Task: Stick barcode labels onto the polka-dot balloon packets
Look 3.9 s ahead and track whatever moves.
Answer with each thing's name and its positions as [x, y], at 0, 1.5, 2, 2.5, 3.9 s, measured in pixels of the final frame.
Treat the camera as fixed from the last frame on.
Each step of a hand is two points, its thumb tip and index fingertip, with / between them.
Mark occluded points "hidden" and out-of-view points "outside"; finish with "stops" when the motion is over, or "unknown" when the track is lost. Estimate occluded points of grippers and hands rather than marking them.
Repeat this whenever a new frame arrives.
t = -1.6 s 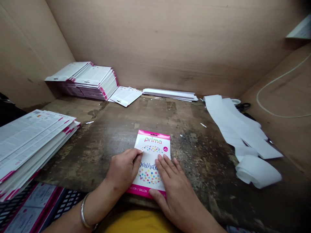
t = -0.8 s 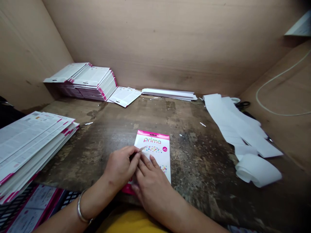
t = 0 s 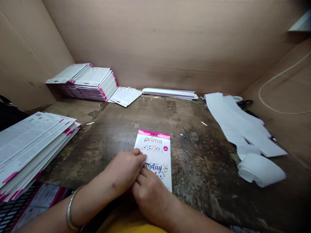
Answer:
white barcode label: hidden outside outside [200, 169] [151, 156]
right hand: [130, 184]/[124, 182] outside outside [196, 172]/[195, 175] [156, 152]/[157, 138]

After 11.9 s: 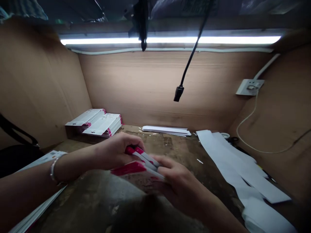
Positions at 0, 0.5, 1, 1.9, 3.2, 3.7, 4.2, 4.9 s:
bundle of polka-dot balloon packets: [142, 172] [151, 190] [165, 194] [152, 203] hidden hidden hidden [150, 205]
white paper strip: hidden hidden hidden hidden [169, 129] [169, 129] [174, 139] [166, 186]
left hand: [141, 158]/[142, 154] [141, 191]/[137, 178] [146, 205]/[143, 184] [144, 209]/[151, 200] [155, 129]/[154, 127] [154, 128]/[153, 126] [162, 140]/[162, 142] [146, 173]/[144, 175]
right hand: [158, 183]/[155, 185] [166, 195]/[167, 184] [159, 206]/[161, 196] [160, 188]/[163, 186] unknown

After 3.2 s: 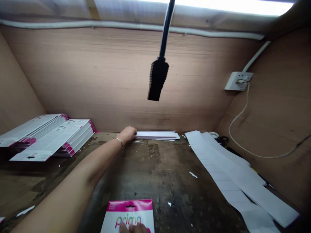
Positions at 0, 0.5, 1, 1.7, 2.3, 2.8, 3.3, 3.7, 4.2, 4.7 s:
white paper strip: [155, 134] [154, 134] [159, 153] outside outside outside outside outside outside outside
left hand: [137, 136]/[137, 134] [136, 135]/[135, 133] [142, 158]/[143, 160] outside outside outside outside outside outside outside

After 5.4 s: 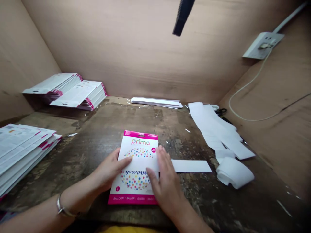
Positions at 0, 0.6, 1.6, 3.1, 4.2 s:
bundle of polka-dot balloon packets: [137, 168] [133, 176] [137, 174] [141, 174] [138, 171]
white paper strip: [175, 166] [156, 167] [141, 169] [139, 165] [134, 164]
left hand: [136, 156]/[134, 150] [129, 163]/[126, 152] [132, 163]/[126, 148] [126, 163]/[129, 166] [124, 157]/[123, 163]
right hand: [148, 169]/[151, 152] [167, 158]/[169, 159] [153, 166]/[158, 152] [145, 164]/[144, 163] [134, 187]/[134, 165]

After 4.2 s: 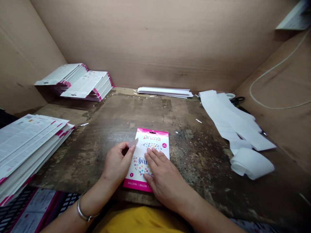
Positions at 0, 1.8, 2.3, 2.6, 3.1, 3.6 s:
white barcode label: hidden hidden hidden outside [154, 144] [152, 152]

